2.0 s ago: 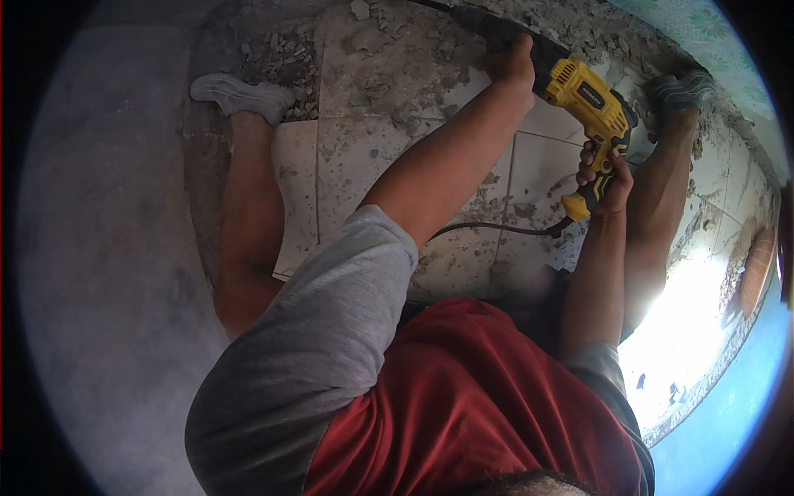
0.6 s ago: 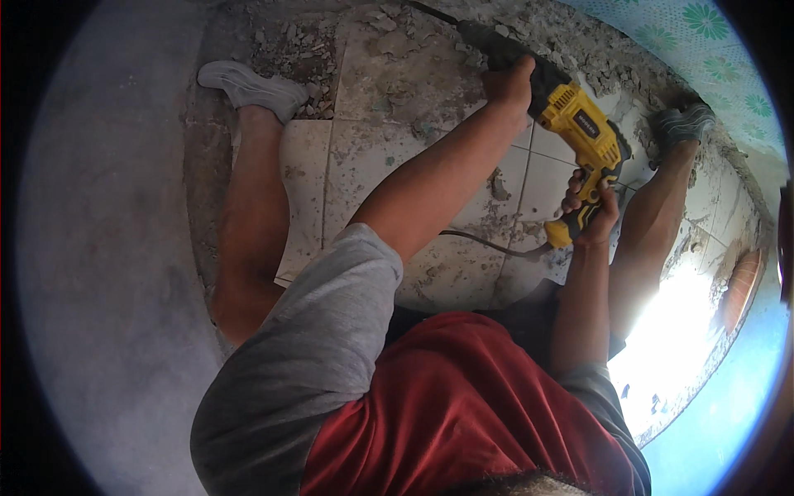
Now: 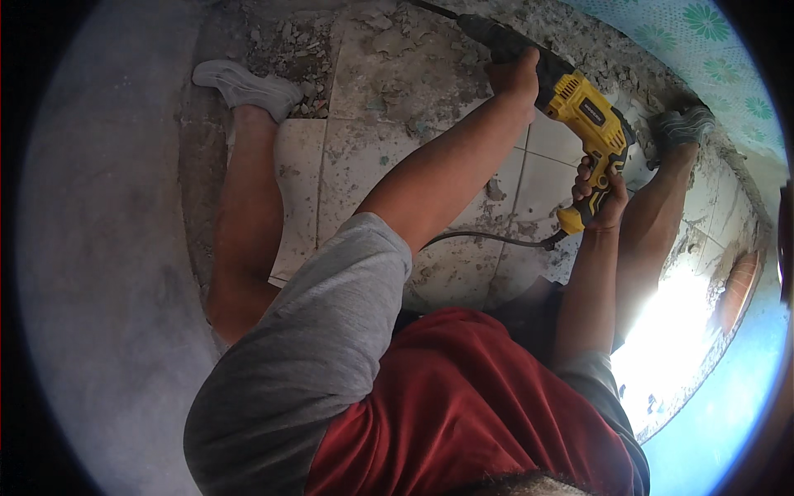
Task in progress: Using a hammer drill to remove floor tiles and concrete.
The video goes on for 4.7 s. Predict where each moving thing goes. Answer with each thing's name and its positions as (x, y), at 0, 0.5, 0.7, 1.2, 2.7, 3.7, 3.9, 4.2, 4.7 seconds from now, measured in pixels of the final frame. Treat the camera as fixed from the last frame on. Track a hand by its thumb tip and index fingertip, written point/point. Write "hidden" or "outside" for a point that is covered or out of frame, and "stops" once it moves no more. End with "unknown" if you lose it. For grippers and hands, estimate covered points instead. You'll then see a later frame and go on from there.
yellow and black hammer drill: (574, 99) (573, 100) (571, 103) (569, 106) (571, 101) (564, 105) (571, 103) (572, 89) (589, 66)
left hand: (533, 52)/(508, 62) (532, 52)/(511, 58) (531, 56)/(509, 65) (531, 56)/(508, 63) (535, 52)/(516, 60) (530, 55)/(509, 65) (533, 52)/(511, 66) (533, 39)/(516, 51) (544, 25)/(525, 40)
right hand: (614, 170)/(588, 159) (612, 169)/(586, 157) (608, 174)/(582, 161) (606, 178)/(579, 163) (609, 167)/(584, 154) (600, 171)/(574, 159) (608, 169)/(582, 156) (612, 152)/(586, 139) (633, 125)/(609, 118)

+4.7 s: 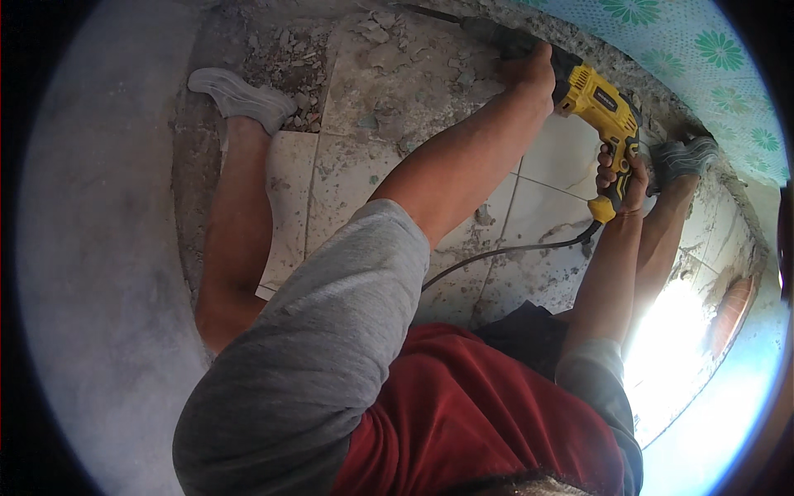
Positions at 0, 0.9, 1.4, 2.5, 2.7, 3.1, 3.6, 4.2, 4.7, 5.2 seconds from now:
yellow and black hammer drill: (588, 91) (528, 112) (506, 160) (489, 256) (496, 254) (497, 255) (496, 233) (456, 139) (436, 132) (449, 140)
left hand: (545, 47)/(524, 61) (473, 60)/(466, 73) (463, 100)/(473, 102) (454, 212)/(454, 211) (465, 207)/(466, 203) (458, 207)/(465, 195) (457, 176)/(466, 175) (416, 75)/(427, 91) (404, 71)/(417, 86) (416, 74)/(430, 91)
right hand: (630, 153)/(606, 145) (578, 197)/(547, 179) (537, 260)/(520, 228) (511, 319)/(492, 297) (515, 318)/(496, 295) (516, 322)/(496, 298) (516, 318)/(502, 285) (473, 254)/(462, 222) (435, 248)/(431, 215) (453, 249)/(440, 234)

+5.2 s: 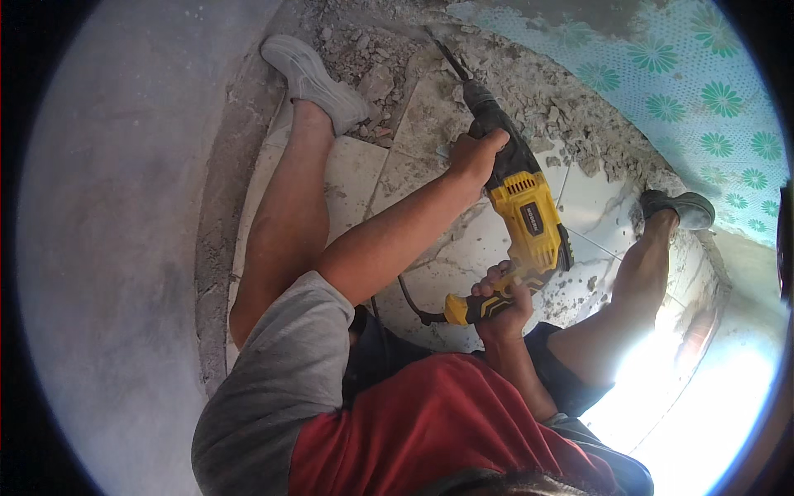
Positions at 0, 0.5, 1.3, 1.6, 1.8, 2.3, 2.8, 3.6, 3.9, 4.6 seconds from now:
yellow and black hammer drill: (522, 198) (525, 199) (528, 198) (528, 197) (528, 196) (539, 192) (546, 187) (545, 180) (551, 165) (544, 169)
left hand: (504, 135)/(505, 144) (509, 137)/(504, 144) (512, 139)/(502, 145) (510, 137)/(501, 144) (511, 137)/(501, 141) (517, 136)/(495, 142) (525, 131)/(502, 138) (524, 125)/(515, 132) (524, 114)/(513, 122) (522, 121)/(509, 129)
right hand: (518, 280)/(505, 266) (523, 278)/(509, 265) (531, 273)/(515, 260) (526, 275)/(510, 261) (528, 273)/(512, 259) (543, 266)/(526, 253) (555, 262)/(537, 249) (556, 255)/(538, 241) (569, 237)/(554, 226) (559, 239)/(544, 227)

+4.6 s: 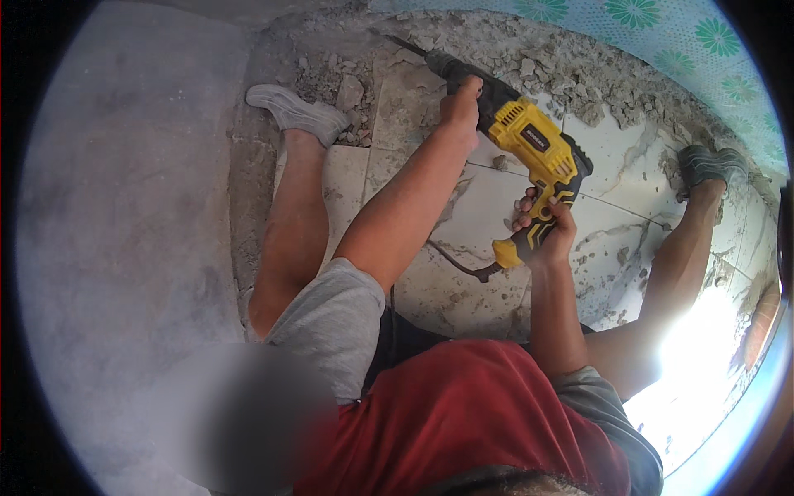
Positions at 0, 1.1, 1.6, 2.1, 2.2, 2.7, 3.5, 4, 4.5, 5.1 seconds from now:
yellow and black hammer drill: (519, 125) (526, 109) (546, 93) (506, 143) (506, 145) (510, 140) (539, 107) (527, 116) (484, 214) (466, 283)
left hand: (480, 83)/(479, 96) (485, 66)/(483, 80) (498, 54)/(487, 74) (476, 96)/(465, 109) (474, 95)/(467, 107) (475, 94)/(465, 105) (497, 67)/(478, 87) (487, 71)/(474, 84) (444, 162)/(458, 154) (406, 224)/(434, 212)
right hand: (552, 201)/(533, 190) (571, 179)/(548, 173) (597, 152)/(571, 147) (532, 212)/(512, 203) (532, 215)/(510, 206) (538, 210)/(516, 201) (582, 167)/(558, 161) (567, 175)/(544, 168) (502, 304)/(500, 270) (482, 365)/(501, 324)

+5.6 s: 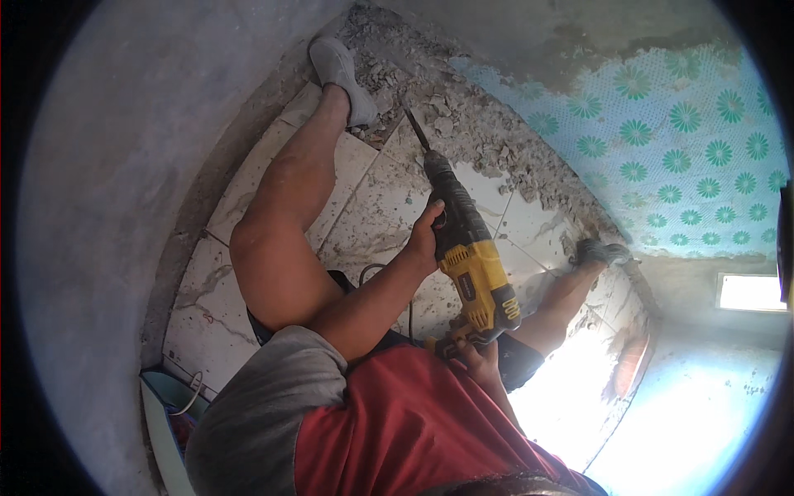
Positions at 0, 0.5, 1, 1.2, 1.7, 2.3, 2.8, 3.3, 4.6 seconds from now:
yellow and black hammer drill: (470, 260) (459, 262) (447, 250) (447, 253) (448, 260) (451, 263) (446, 266) (448, 265) (452, 262)
left hand: (443, 201)/(462, 204) (435, 202)/(457, 208) (423, 201)/(445, 203) (428, 206)/(444, 202) (436, 219)/(442, 215) (446, 226)/(442, 230) (441, 227)/(430, 232) (441, 228)/(435, 237) (448, 216)/(429, 201)
right hand: (462, 342)/(464, 320) (457, 344)/(459, 310) (460, 325)/(457, 310) (463, 318)/(459, 306) (463, 316)/(456, 301) (467, 314)/(461, 310) (465, 315)/(459, 308) (467, 315)/(463, 307) (539, 362)/(546, 354)

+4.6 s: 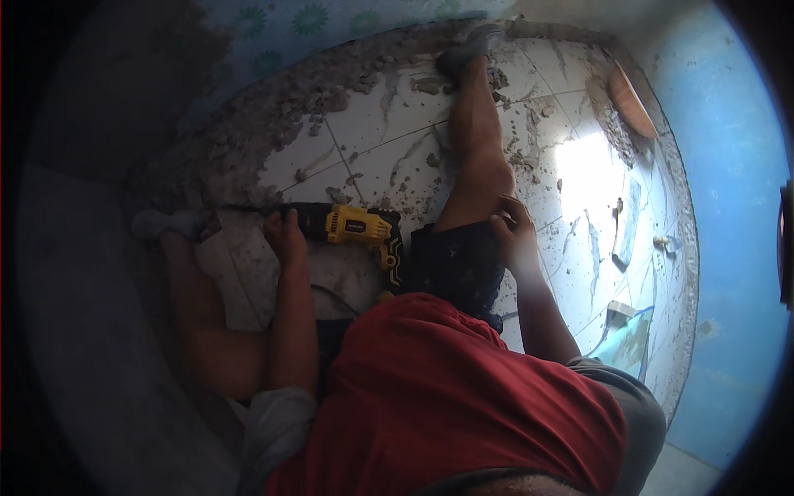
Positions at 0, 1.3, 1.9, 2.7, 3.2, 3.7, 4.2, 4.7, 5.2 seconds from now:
left hand: (290, 210)/(278, 214) (269, 219)/(271, 217) (236, 169)/(241, 175) (278, 184)/(251, 211) (290, 190)/(264, 222) (185, 140)/(167, 119) (129, 443)/(99, 404) (105, 374)/(85, 363) (143, 363)/(122, 360)
right hand: (496, 218)/(502, 199) (542, 285)/(556, 280) (568, 294)/(583, 292) (567, 290)/(583, 291) (565, 294)/(581, 294) (562, 297)/(581, 295) stops

